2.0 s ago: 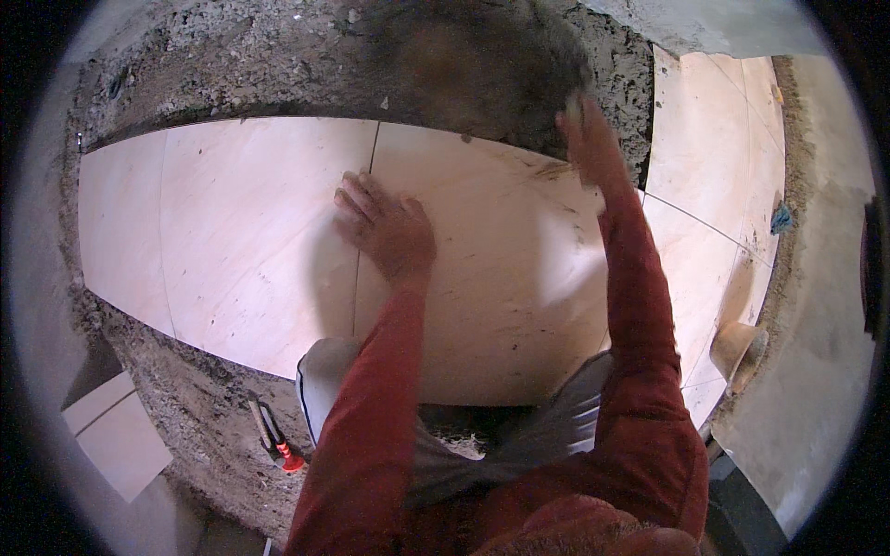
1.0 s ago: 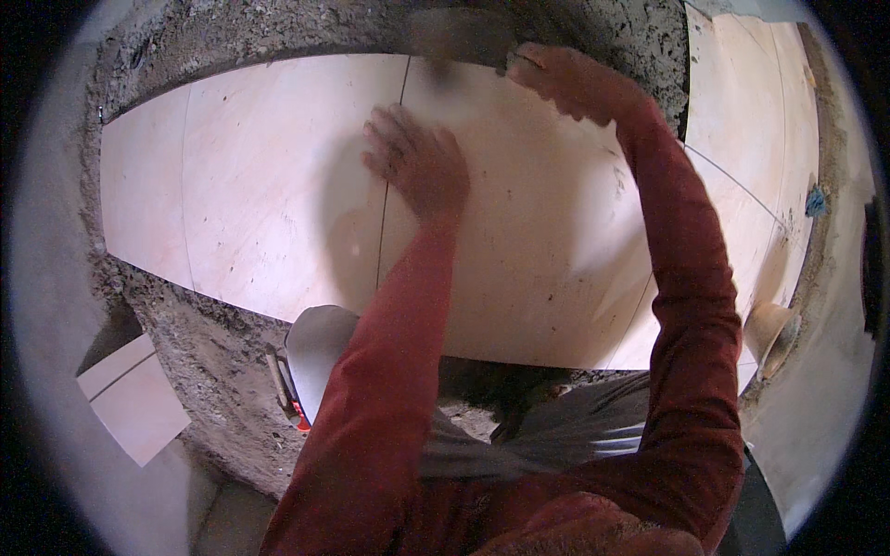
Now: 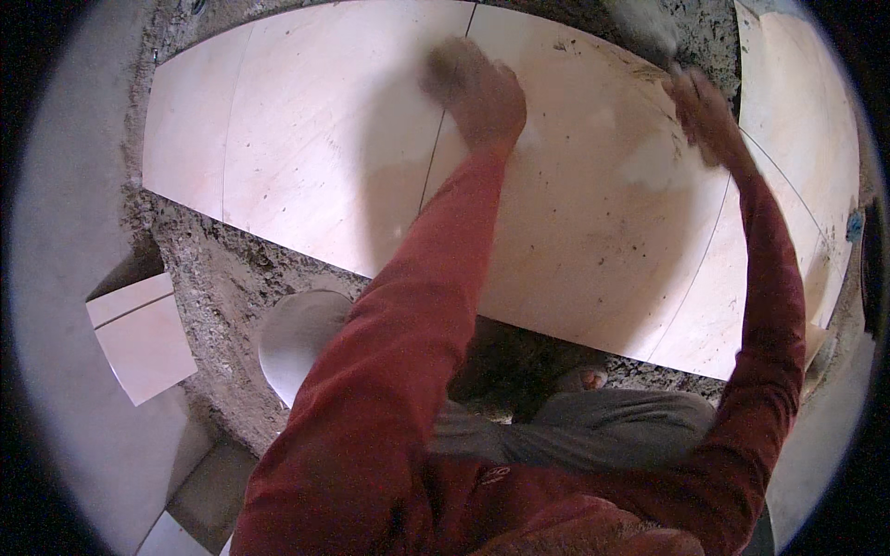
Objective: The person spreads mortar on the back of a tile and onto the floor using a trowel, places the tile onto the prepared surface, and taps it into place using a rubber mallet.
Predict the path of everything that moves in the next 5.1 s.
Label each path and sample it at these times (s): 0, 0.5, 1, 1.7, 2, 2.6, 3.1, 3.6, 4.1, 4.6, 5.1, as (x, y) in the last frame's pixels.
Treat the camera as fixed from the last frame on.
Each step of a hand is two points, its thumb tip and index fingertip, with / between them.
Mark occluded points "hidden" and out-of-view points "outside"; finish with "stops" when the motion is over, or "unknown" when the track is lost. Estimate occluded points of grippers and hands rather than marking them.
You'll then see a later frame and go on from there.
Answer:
wooden-handled trowel: (654, 39) (723, 186) (732, 199) (701, 269) (689, 274) stops
rubber mallet: hidden hidden hidden hidden hidden (642, 401) (638, 318) (557, 58) (476, 10) (449, 58) (468, 27)
left hand: (502, 65)/(465, 42) (498, 35)/(484, 1) (459, 182)/(431, 146) (470, 124)/(430, 100) (492, 62)/(479, 36) (392, 111)/(372, 93) (480, 138)/(440, 113) (490, 129)/(444, 104) (489, 136)/(442, 109) stops
right hand: (670, 88)/(671, 80) (708, 190)/(701, 184) (686, 184)/(694, 177) (696, 250)/(682, 243) (662, 407)/(673, 402) (615, 411)/(622, 404) (690, 414)/(700, 409) (610, 129)/(622, 101) (506, 74)/(535, 62) (488, 113)/(515, 97) (494, 104)/(516, 81)

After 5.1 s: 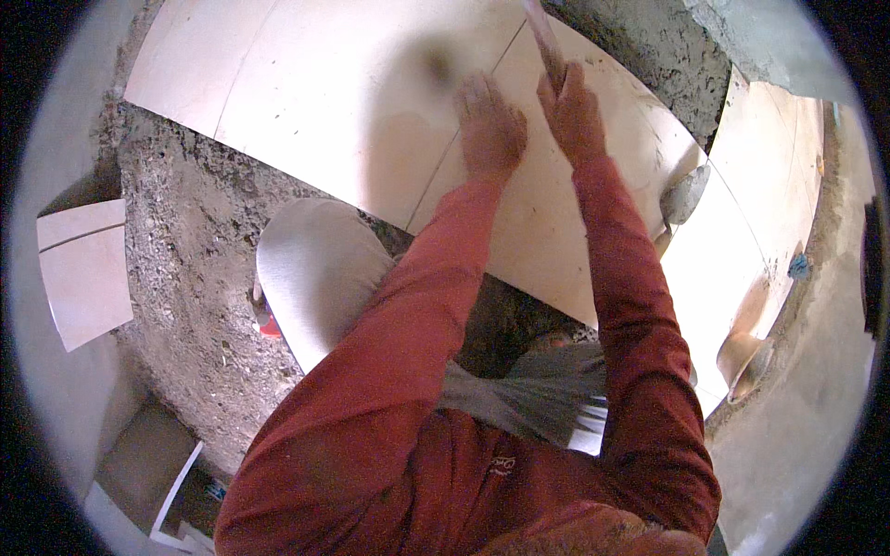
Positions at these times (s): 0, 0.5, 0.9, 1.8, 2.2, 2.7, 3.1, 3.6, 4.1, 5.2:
rubber mallet: (538, 21) (601, 92) (610, 108) (469, 123) (486, 103) (524, 91) (490, 91) outside outside hidden
left hand: (517, 109)/(487, 77) (484, 143)/(449, 118) (464, 200)/(421, 189) unknown
right hand: (539, 85)/(559, 74) (630, 156)/(645, 153) (631, 173)/(646, 175) (507, 181)/(520, 158) (508, 166)/(522, 155) (530, 155)/(518, 139) (530, 154)/(530, 141) (619, 10)/(622, 5) (612, 10)/outside outside

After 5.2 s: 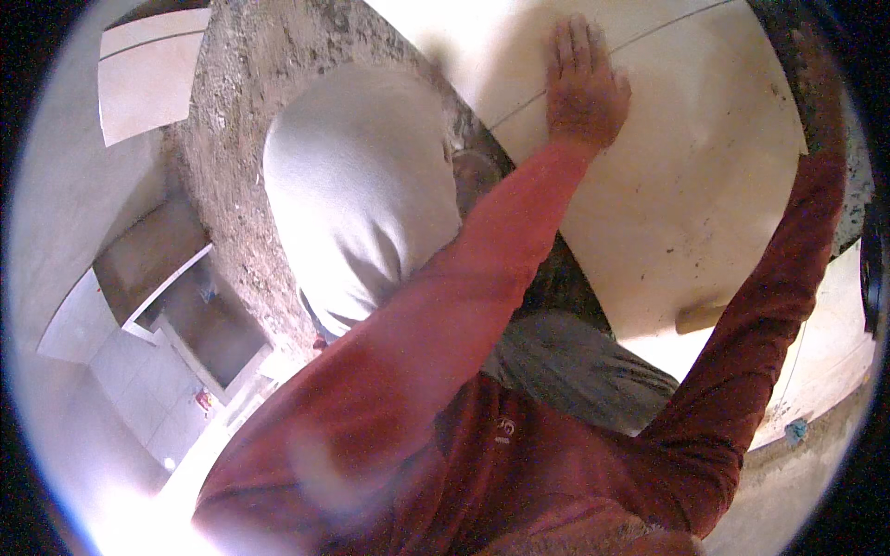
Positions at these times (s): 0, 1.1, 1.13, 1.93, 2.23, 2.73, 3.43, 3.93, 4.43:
rubber mallet: hidden (684, 122) (684, 132) (742, 168) (738, 157) (745, 168) (721, 108) (674, 34) (654, 58)
left hand: (627, 82)/(595, 33) (599, 88)/(586, 43) (596, 93)/(583, 47) (650, 43)/(646, 4) (724, 12)/outside (664, 63)/(662, 22) (605, 103)/(576, 60) (608, 112)/(578, 66) (614, 113)/(585, 66)

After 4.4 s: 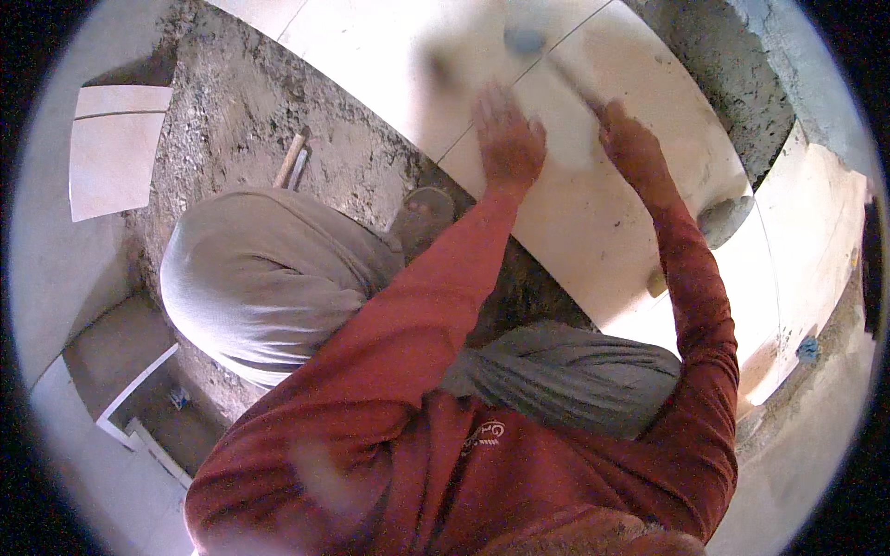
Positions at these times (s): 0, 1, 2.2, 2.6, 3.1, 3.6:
rubber mallet: (553, 65) (658, 200) (661, 171) (656, 175) (703, 286) (700, 349)
left hand: (534, 123)/(502, 91) (620, 39)/(613, 8) (430, 81)/(391, 68) (588, 213)/(588, 174) (567, 318)/(591, 299) (722, 185)/(751, 170)
right hand: (594, 117)/(611, 109) (609, 243)/(614, 244) (616, 225)/(621, 227) (610, 225)/(615, 221) (643, 310)/(641, 310) (675, 346)/(667, 346)

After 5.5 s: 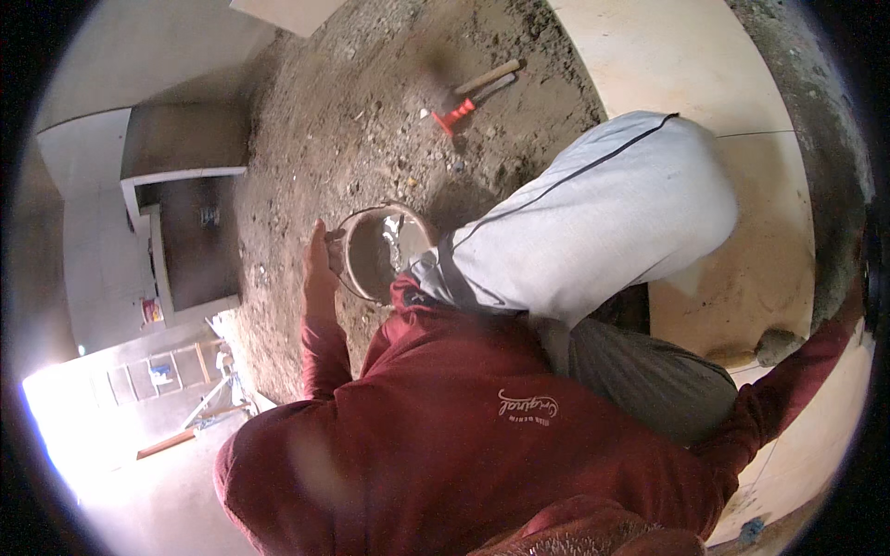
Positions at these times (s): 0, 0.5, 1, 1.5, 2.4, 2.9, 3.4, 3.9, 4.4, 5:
wooden-handled trowel: (772, 350) (772, 350) (772, 350) (772, 350) (778, 347) (778, 331) (812, 329) (821, 288) (803, 336) (800, 329)
small bucket of grey slurry: (385, 254) (367, 125) (404, 31) (435, 29) hidden hidden hidden hidden (415, 59) (415, 59)
left hand: (318, 222)/(338, 232) (275, 111)/(282, 110) (363, 14)/(368, 18) outside/(464, 2) (735, 315)/(751, 292) (730, 279)/(742, 256) (729, 264)/(740, 243) (731, 246)/(736, 255) (718, 272)/(733, 263) (721, 292)/(732, 275)
right hand: (860, 228)/(863, 227) (856, 286)/(858, 285) (835, 379)/(833, 385) (812, 417)/(811, 418) (761, 336)/(758, 349) (752, 327)/(752, 327) (803, 334)/(805, 335) (824, 293)/(828, 293) (793, 350)/(800, 346) (790, 344)/(793, 342)

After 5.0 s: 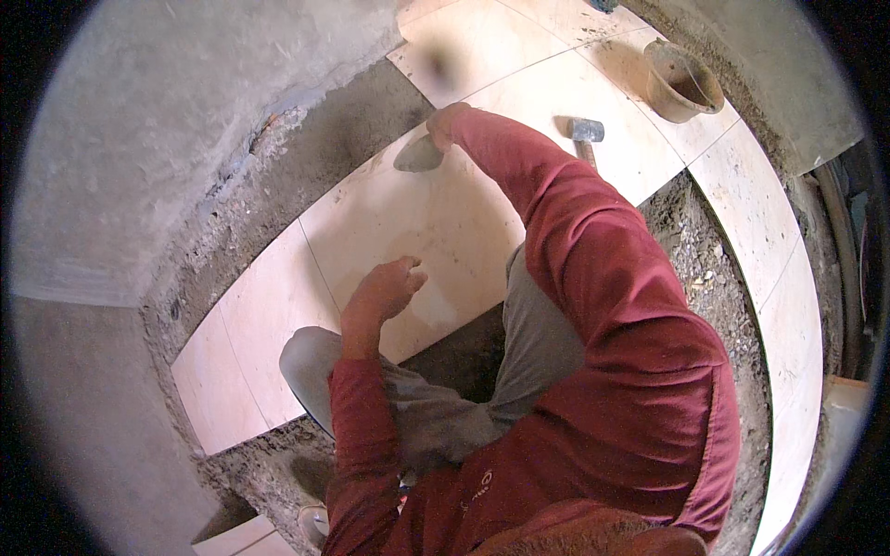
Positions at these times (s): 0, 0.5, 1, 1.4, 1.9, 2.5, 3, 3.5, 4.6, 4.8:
wooden-handled trowel: (424, 152) (426, 151) (433, 153) (420, 150) (418, 152) (417, 157) (399, 144) (326, 162) (477, 147) (459, 153)
left hand: (423, 276)/(414, 263) (424, 275)/(415, 262) (441, 270)/(429, 255) (423, 299)/(413, 281) (427, 307)/(415, 285) (420, 303)/(408, 284) (419, 301)/(408, 284) (398, 311)/(387, 301) (300, 206)/(305, 198) (305, 193)/(311, 185)
right hand: (445, 147)/(446, 141) (453, 149)/(450, 142) (460, 149)/(459, 142) (449, 147)/(442, 139) (445, 147)/(438, 140) (442, 150)/(438, 143) (415, 136)/(411, 129) (341, 143)/(338, 136) (501, 145)/(496, 134) (487, 150)/(481, 138)

